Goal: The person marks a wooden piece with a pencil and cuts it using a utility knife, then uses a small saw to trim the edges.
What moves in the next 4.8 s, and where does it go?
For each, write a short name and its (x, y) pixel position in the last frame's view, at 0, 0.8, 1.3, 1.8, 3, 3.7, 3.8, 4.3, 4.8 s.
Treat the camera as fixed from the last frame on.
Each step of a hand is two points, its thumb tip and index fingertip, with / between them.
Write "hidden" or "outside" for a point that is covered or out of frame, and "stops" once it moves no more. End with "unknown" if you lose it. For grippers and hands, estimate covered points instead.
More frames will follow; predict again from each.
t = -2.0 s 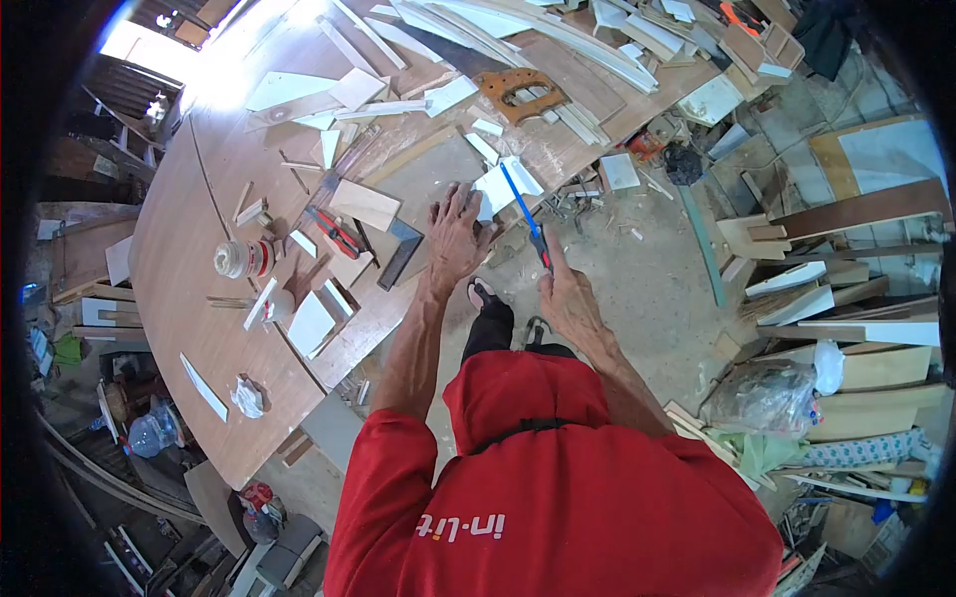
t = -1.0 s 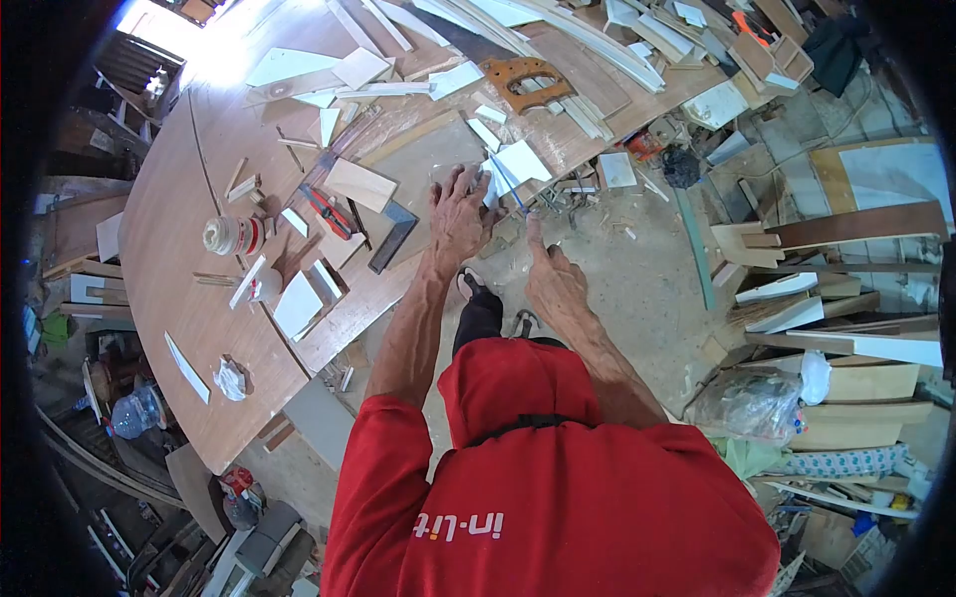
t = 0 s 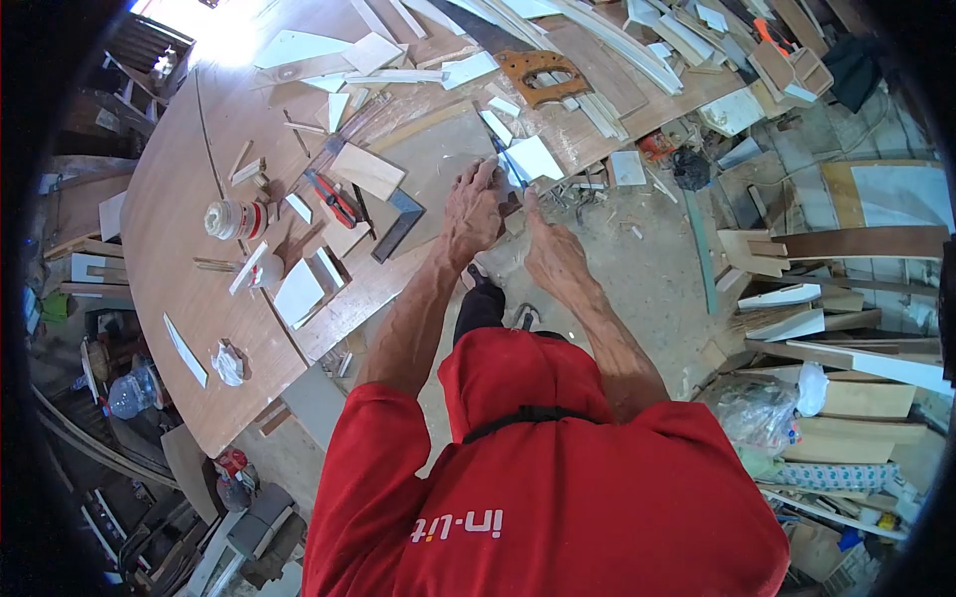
small hacksaw with blue blade and red-black handle: (524, 187) (543, 201) (535, 206) (531, 199) (533, 196) (533, 193) (533, 195) (536, 189) (574, 183)
white-faced wooden box piece: (523, 166) (524, 161) (520, 166) (521, 166) (520, 161) (520, 162) (519, 161) (519, 161) (506, 156)
left hand: (514, 207)/(499, 178) (515, 204)/(499, 170) (514, 206)/(498, 173) (515, 205)/(496, 177) (512, 201)/(494, 187) (517, 205)/(494, 184) (516, 200)/(494, 180) (515, 201)/(494, 186) (492, 187)/(478, 154)
right hand: (536, 248)/(538, 189) (553, 262)/(554, 205) (552, 268)/(551, 210) (547, 257)/(543, 197) (552, 240)/(545, 186) (553, 250)/(547, 194) (554, 248)/(547, 192) (561, 244)/(548, 190) (570, 214)/(574, 216)

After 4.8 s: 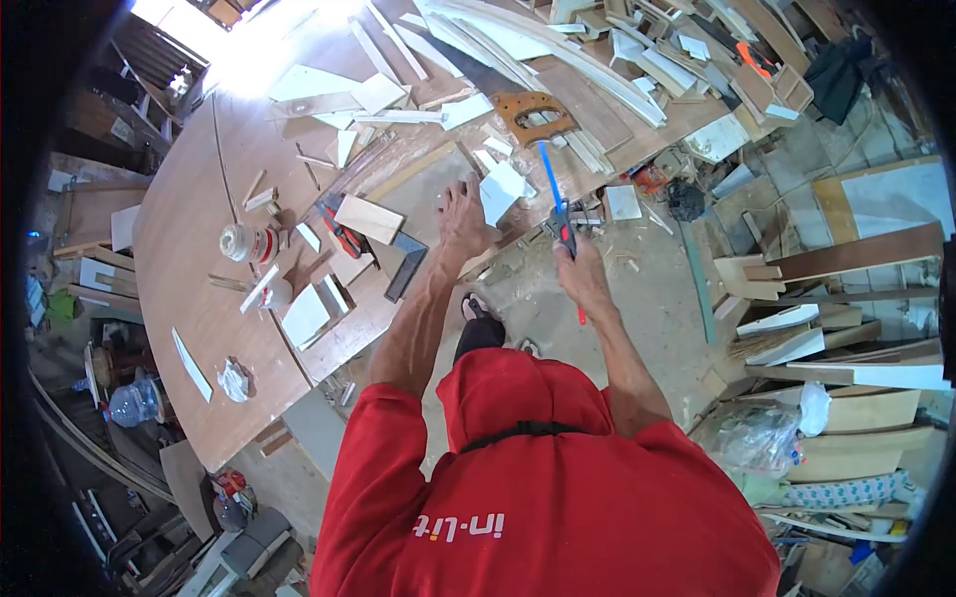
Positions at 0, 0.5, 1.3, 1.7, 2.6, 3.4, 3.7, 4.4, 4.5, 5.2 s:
small hacksaw with blue blade and red-black handle: (562, 216) (517, 197) (567, 186) (524, 227) (533, 234) (529, 232) (525, 234) (528, 235) (528, 230) (514, 210)
left hand: (486, 222)/(473, 191) (503, 207)/(491, 191) (469, 208)/(472, 191) (474, 213)/(465, 184) (485, 222)/(478, 183) (482, 219)/(473, 184) (481, 219)/(470, 182) (476, 175)/(472, 181) (477, 177)/(472, 181) (484, 178)/(478, 181)
right hand: (558, 246)/(562, 247) (515, 239)/(522, 219) (547, 213)/(551, 222) (530, 268)/(540, 232) (552, 278)/(545, 232) (545, 285)/(537, 233) (544, 288)/(535, 236) (546, 288)/(541, 235) (542, 283)/(538, 229) (527, 253)/(525, 202)

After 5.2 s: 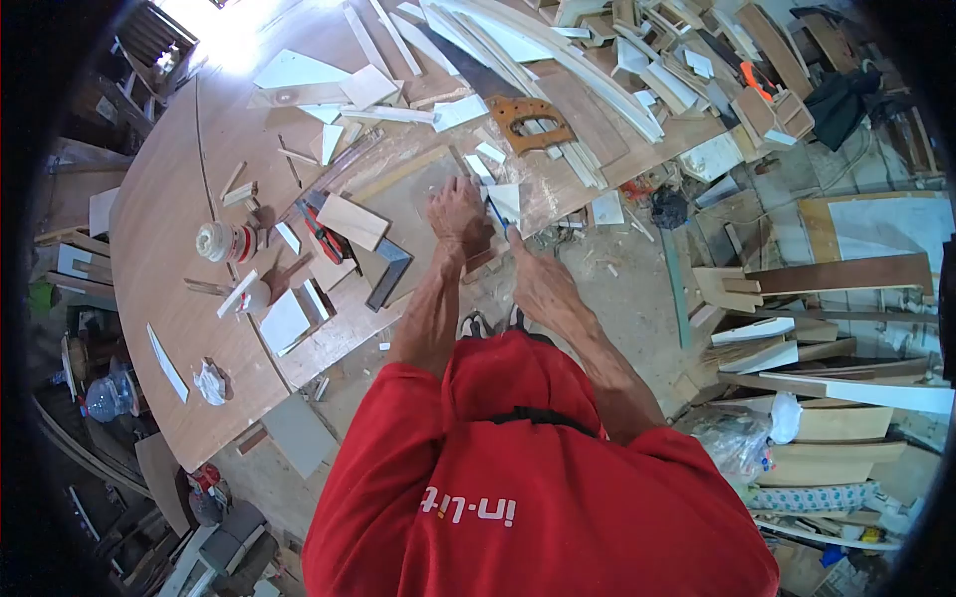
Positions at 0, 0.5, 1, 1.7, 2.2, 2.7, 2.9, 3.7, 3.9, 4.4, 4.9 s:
small hacksaw with blue blade and red-black handle: (506, 225) (508, 226) (557, 247) (545, 193) (557, 231) (527, 257) (522, 262) (511, 265) (513, 271) (518, 281) (544, 313)
white-faced wooden box piece: (493, 207) (492, 205) (486, 200) (501, 248) (489, 223) (490, 224) (497, 222) (498, 230) stops
left hand: (475, 185)/(468, 188) (476, 183)/(467, 188) (465, 183)/(458, 190) (482, 247)/(488, 236) (483, 261)/(476, 227) (483, 262)/(480, 226) (487, 263)/(486, 227) (486, 263)/(486, 237) stops
right hand: (517, 271)/(518, 217) (521, 273)/(518, 223) (561, 287)/(565, 262) (533, 238)/(540, 233) (543, 259)/(539, 265) (533, 287)/(534, 287) (528, 288)/(531, 285) (512, 294)/(518, 287) (513, 297)/(519, 293) (518, 301)/(523, 298) (542, 331)/(545, 325)

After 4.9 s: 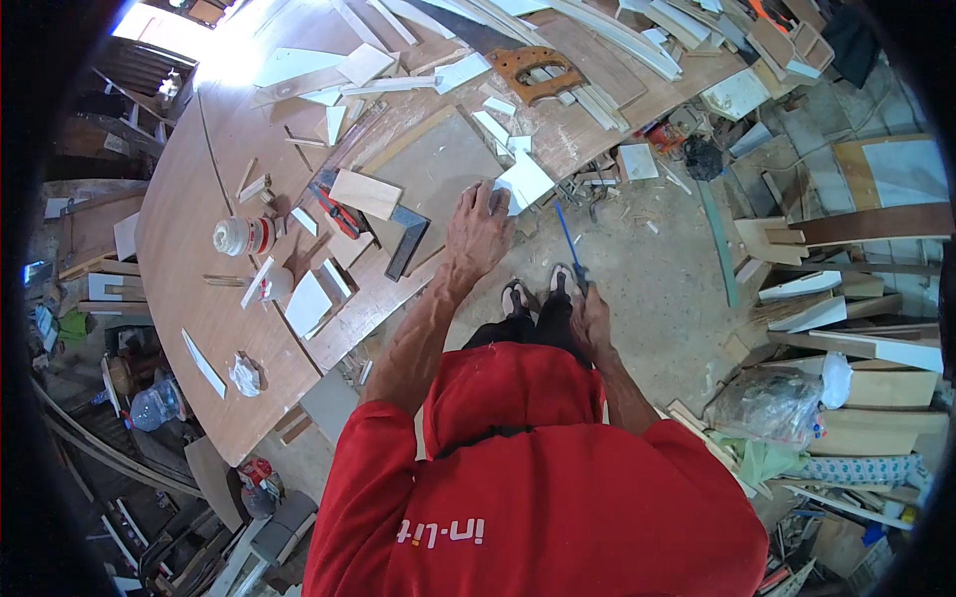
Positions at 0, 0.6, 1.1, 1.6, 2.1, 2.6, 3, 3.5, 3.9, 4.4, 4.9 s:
small hacksaw with blue blade and red-black handle: (578, 270) (549, 240) (545, 231) (547, 237) (592, 222) (521, 148) (523, 133) (498, 113) (520, 118) (550, 154) (552, 183)
white-faced wooden box piece: (521, 185) (520, 185) (520, 180) (519, 175) (515, 179) (495, 175) (490, 175) (483, 183) (486, 179) stops
small white wood offcut: (520, 143) (520, 143) (520, 143) (520, 143) (520, 143) (520, 143) (520, 143) (513, 123) (507, 109) stops
narrow white wood strip: (491, 127) (491, 127) (491, 127) (491, 127) (491, 127) (491, 127) (491, 127) (483, 113) (487, 98) stops
left hand: (509, 221)/(504, 193) (501, 220)/(498, 188) (503, 213)/(497, 186) (501, 204)/(494, 183) (504, 209)/(495, 177) (508, 224)/(468, 174) (502, 218)/(469, 162) (498, 225)/(459, 174) (497, 224)/(463, 172) stops
right hand: (577, 290)/(580, 283) (553, 280)/(562, 269) (551, 268)/(560, 260) (551, 265)/(558, 260) (576, 250)/(576, 259) (519, 186)/(524, 181) (522, 168)/(529, 169) (505, 142)/(509, 143) (531, 136)/(538, 143) (562, 174)/(570, 177) (560, 206)/(566, 210)

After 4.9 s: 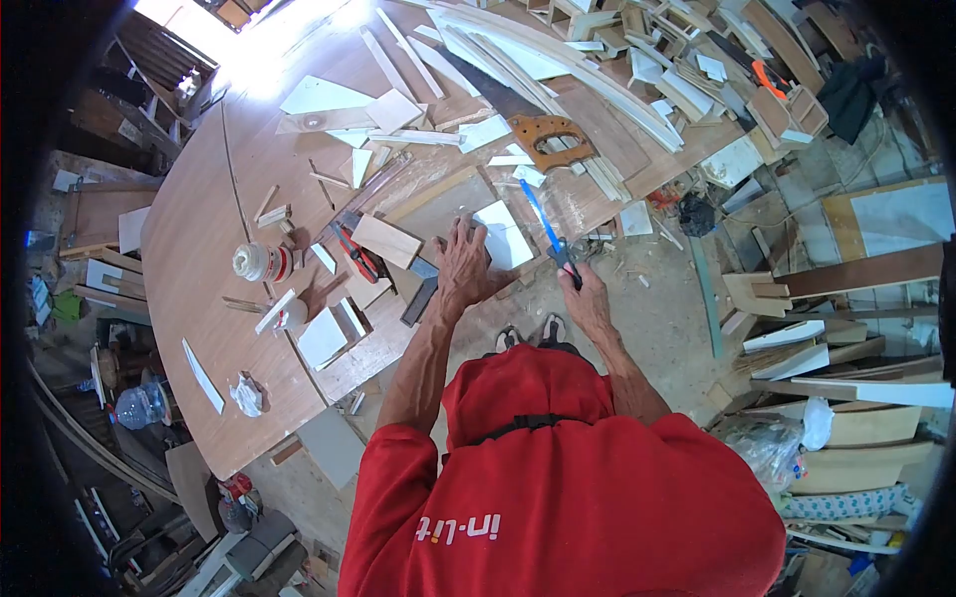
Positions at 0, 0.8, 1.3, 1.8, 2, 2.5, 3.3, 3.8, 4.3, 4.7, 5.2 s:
small hacksaw with blue blade and red-black handle: (559, 249) (554, 249) (542, 247) (540, 249) (543, 246) (560, 239) (545, 238) (543, 242) (538, 237) (534, 228) (533, 224)
white-faced wooden box piece: (502, 237) (515, 224) stops
left hand: (514, 279)/(484, 228) (520, 264)/(494, 212) (521, 264)/(498, 207) (517, 255)/(502, 213) (517, 254)/(502, 211) (524, 258)/(502, 204) (522, 256)/(496, 196) (521, 257)/(494, 195) (521, 254)/(495, 193) (518, 253)/(494, 194) (523, 258)/(497, 195)
right hand: (565, 271)/(569, 274) (564, 285)/(567, 257) (556, 290)/(554, 243) (556, 290)/(551, 247) (558, 285)/(555, 244) (572, 278)/(572, 238) (562, 279)/(551, 239) (558, 281)/(547, 241) (555, 287)/(546, 240) (556, 278)/(545, 232) (554, 268)/(539, 228)

